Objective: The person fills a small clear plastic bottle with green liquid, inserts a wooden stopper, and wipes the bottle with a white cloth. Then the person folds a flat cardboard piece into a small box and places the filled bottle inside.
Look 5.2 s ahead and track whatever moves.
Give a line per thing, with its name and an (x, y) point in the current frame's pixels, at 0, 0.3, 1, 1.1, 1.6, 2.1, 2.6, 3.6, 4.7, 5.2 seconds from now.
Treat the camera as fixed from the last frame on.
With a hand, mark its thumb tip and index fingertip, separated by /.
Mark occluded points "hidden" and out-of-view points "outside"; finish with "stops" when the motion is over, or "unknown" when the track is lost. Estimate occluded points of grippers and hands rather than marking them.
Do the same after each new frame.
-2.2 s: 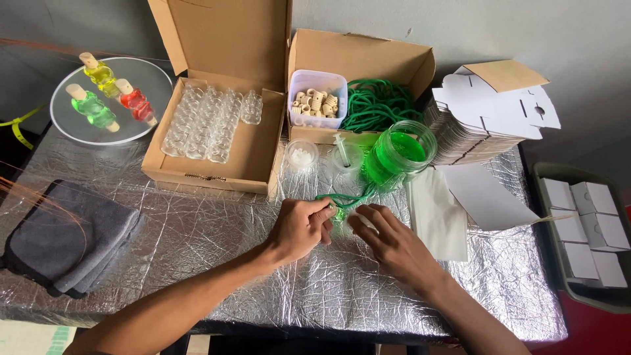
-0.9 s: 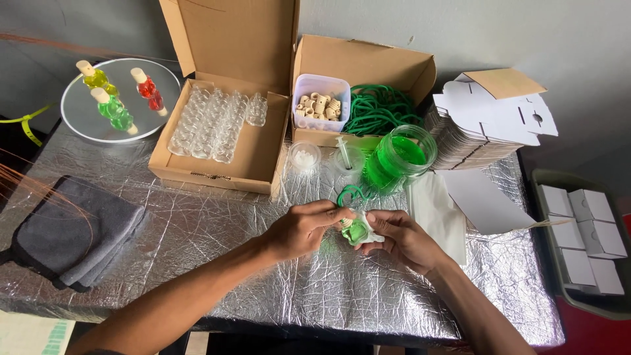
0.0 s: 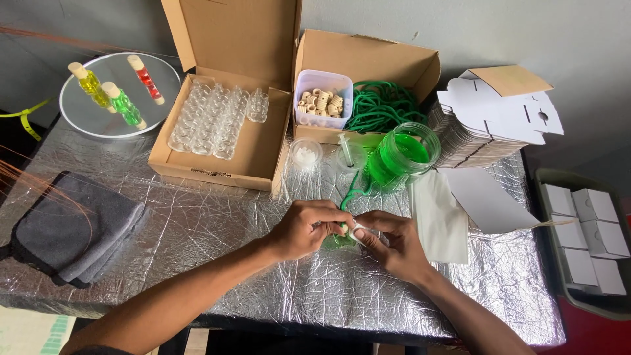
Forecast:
small bottle of green liquid with wooden stopper and green cord: (342, 235) (341, 225) (344, 226) (344, 223) (348, 217) (344, 214) (341, 224) (351, 220) (334, 216) (343, 228)
small crumpled white wiping cloth: (356, 232) (362, 235) (362, 238) (363, 238) (355, 232) (353, 228) (356, 232) (363, 221) (346, 232) (364, 235)
left hand: (344, 229)/(355, 222) (337, 214)/(349, 208) (340, 215)/(348, 211) (338, 214)/(346, 207) (340, 211)/(344, 200) (336, 211)/(339, 200) (335, 223)/(342, 214) (340, 217)/(347, 207) (337, 213)/(339, 209) (336, 223)/(344, 219)
right hand: (354, 232)/(346, 224) (355, 234)/(350, 228) (357, 238)/(355, 231) (359, 236)/(358, 229) (358, 241)/(363, 239) (351, 243)/(356, 231) (346, 233)/(348, 228) (363, 216)/(351, 212) (351, 245)/(346, 216) (352, 237)/(352, 223)

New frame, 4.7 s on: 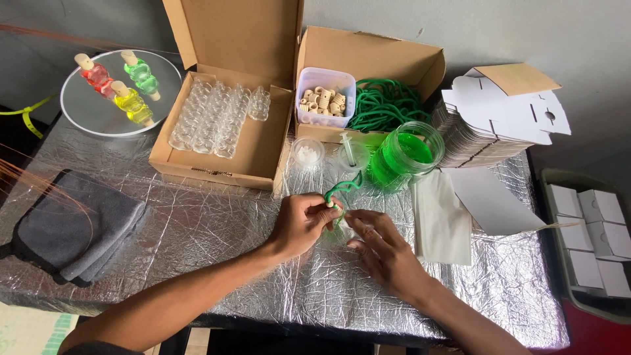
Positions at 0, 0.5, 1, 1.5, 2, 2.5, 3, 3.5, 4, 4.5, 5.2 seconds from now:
small bottle of green liquid with wooden stopper and green cord: (336, 216) (346, 228) (355, 232) (357, 228) (352, 223) (334, 218) (339, 230) (351, 236) (339, 233) stops
small crumpled white wiping cloth: (349, 233) (367, 236) (380, 224) (372, 238) (351, 257) (408, 248) stops
left hand: (339, 213)/(342, 209) (338, 223)/(347, 219) (342, 221)/(351, 214) (344, 222)/(353, 211) (345, 214)/(352, 209) (348, 218)/(343, 209) (357, 247)/(344, 229) (359, 250)/(356, 231) (354, 245)/(353, 221) (360, 250)/(355, 230) (359, 245)/(359, 233)
right hand: (354, 247)/(348, 217) (355, 238)/(355, 224) (370, 216)/(370, 211) (371, 218)/(357, 217) (351, 242)/(342, 244) (413, 206)/(400, 194) (360, 243)/(352, 211) (375, 232)/(360, 224) (360, 245)/(359, 232) (369, 240)/(363, 232) (372, 238)/(366, 226)

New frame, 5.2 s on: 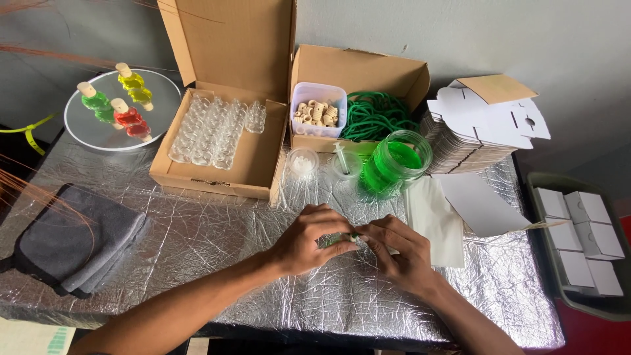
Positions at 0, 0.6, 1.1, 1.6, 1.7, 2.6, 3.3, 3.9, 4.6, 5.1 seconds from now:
small bottle of green liquid with wooden stopper and green cord: (337, 239) (339, 239) (341, 240) (341, 236) (341, 237) (351, 212) stops
left hand: (354, 248)/(353, 236) (352, 243)/(351, 235) (353, 246)/(352, 239) (347, 233)/(345, 230) (346, 232)/(345, 231) (348, 244)/(343, 249) (355, 274)/(362, 269) (355, 317)/(381, 267) (330, 345)/(364, 343) (340, 242)/(344, 243)
right hand: (365, 239)/(359, 228) (357, 238)/(356, 237) (363, 243)/(359, 242) (360, 234)/(356, 235) (357, 236)/(355, 238) (382, 212)/(368, 207) (427, 199)/(412, 183) (433, 193)/(419, 183) (464, 170)/(491, 145) (478, 166)/(537, 143)

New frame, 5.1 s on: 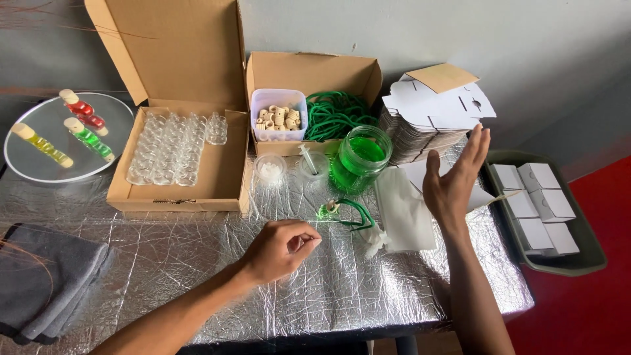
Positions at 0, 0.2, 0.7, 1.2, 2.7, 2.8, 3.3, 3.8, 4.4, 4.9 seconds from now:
small crumpled white wiping cloth: (374, 241) (374, 241) (374, 241) (375, 231) (392, 180) stops
left hand: (314, 243)/(318, 243) (320, 255)/(322, 257) (320, 253)/(322, 258) (317, 252)/(318, 257) (319, 256)/(321, 258) (319, 256)/(319, 259) (319, 255)/(320, 259) (319, 254)/(319, 258) (321, 255)/(320, 258) (312, 231)/(316, 230)
right hand: (433, 152)/(480, 125) (432, 143)/(461, 109) (438, 140)/(449, 115) (371, 235)/(377, 225) (457, 133)/(459, 112) (462, 135)/(458, 112) (455, 129)/(452, 123) (464, 131)/(452, 127) (478, 126)/(475, 113) (507, 123)/(497, 120)

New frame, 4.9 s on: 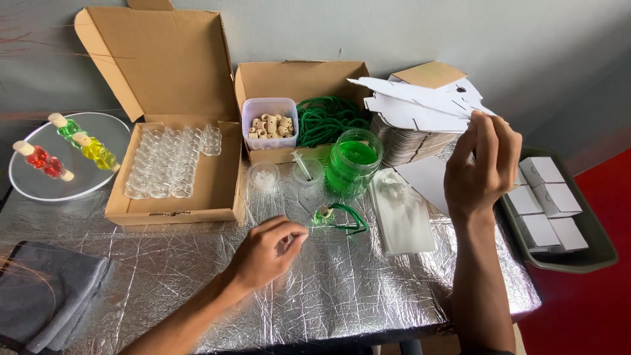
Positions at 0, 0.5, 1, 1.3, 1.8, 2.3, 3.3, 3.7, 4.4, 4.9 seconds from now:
small bottle of green liquid with wooden stopper and green cord: (322, 215) (322, 214) (322, 214) (322, 213) (337, 197) (333, 198) (331, 193) (331, 193) hidden hidden
flat die-cut cardboard box blank, white and brown: (422, 99) (316, 160) (265, 185) (227, 170) (256, 182) (263, 184) (282, 202) (285, 198) (297, 202) (293, 222)
left hand: (304, 238)/(308, 236) (219, 196)/(251, 182) (247, 198)/(240, 187) (210, 192)/(202, 186) (236, 200)/(231, 193) (244, 203)/(238, 191) (263, 214)/(263, 200) (273, 218)/(264, 190) (264, 228)/(282, 195) (279, 244)/(284, 233)
right hand: (487, 120)/(476, 117) (361, 199)/(356, 197) (328, 191)/(325, 181) (325, 225)/(316, 201) (328, 205)/(344, 204) (355, 202)/(360, 196) (312, 221)/(316, 229) (309, 217)/(319, 227) (299, 232)/(301, 218) (291, 252)/(299, 250)

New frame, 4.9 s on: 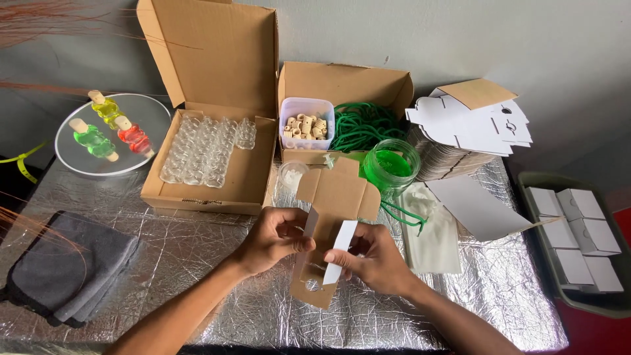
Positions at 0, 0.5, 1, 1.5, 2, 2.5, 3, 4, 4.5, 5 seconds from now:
flat die-cut cardboard box blank, white and brown: (331, 227) (327, 222) (324, 202) (328, 226) (327, 212) (326, 197) (334, 177) (337, 171) (320, 180) (325, 183)
left hand: (314, 247)/(317, 236) (324, 237)/(309, 242) (279, 201)/(285, 210) (311, 235)/(317, 215) (303, 214)/(300, 205) (299, 215)/(271, 196) (299, 213)/(296, 215) (302, 220)/(298, 209) (285, 211)/(282, 210) (299, 218)/(279, 200)
right hand: (325, 257)/(331, 256) (321, 249)/(325, 230) (358, 232)/(347, 245) (343, 250)/(335, 259) (362, 205)/(362, 206) (366, 204)/(364, 197) (364, 209)/(362, 209) (369, 213)/(358, 207) (354, 233)/(343, 211) (361, 217)/(364, 205)

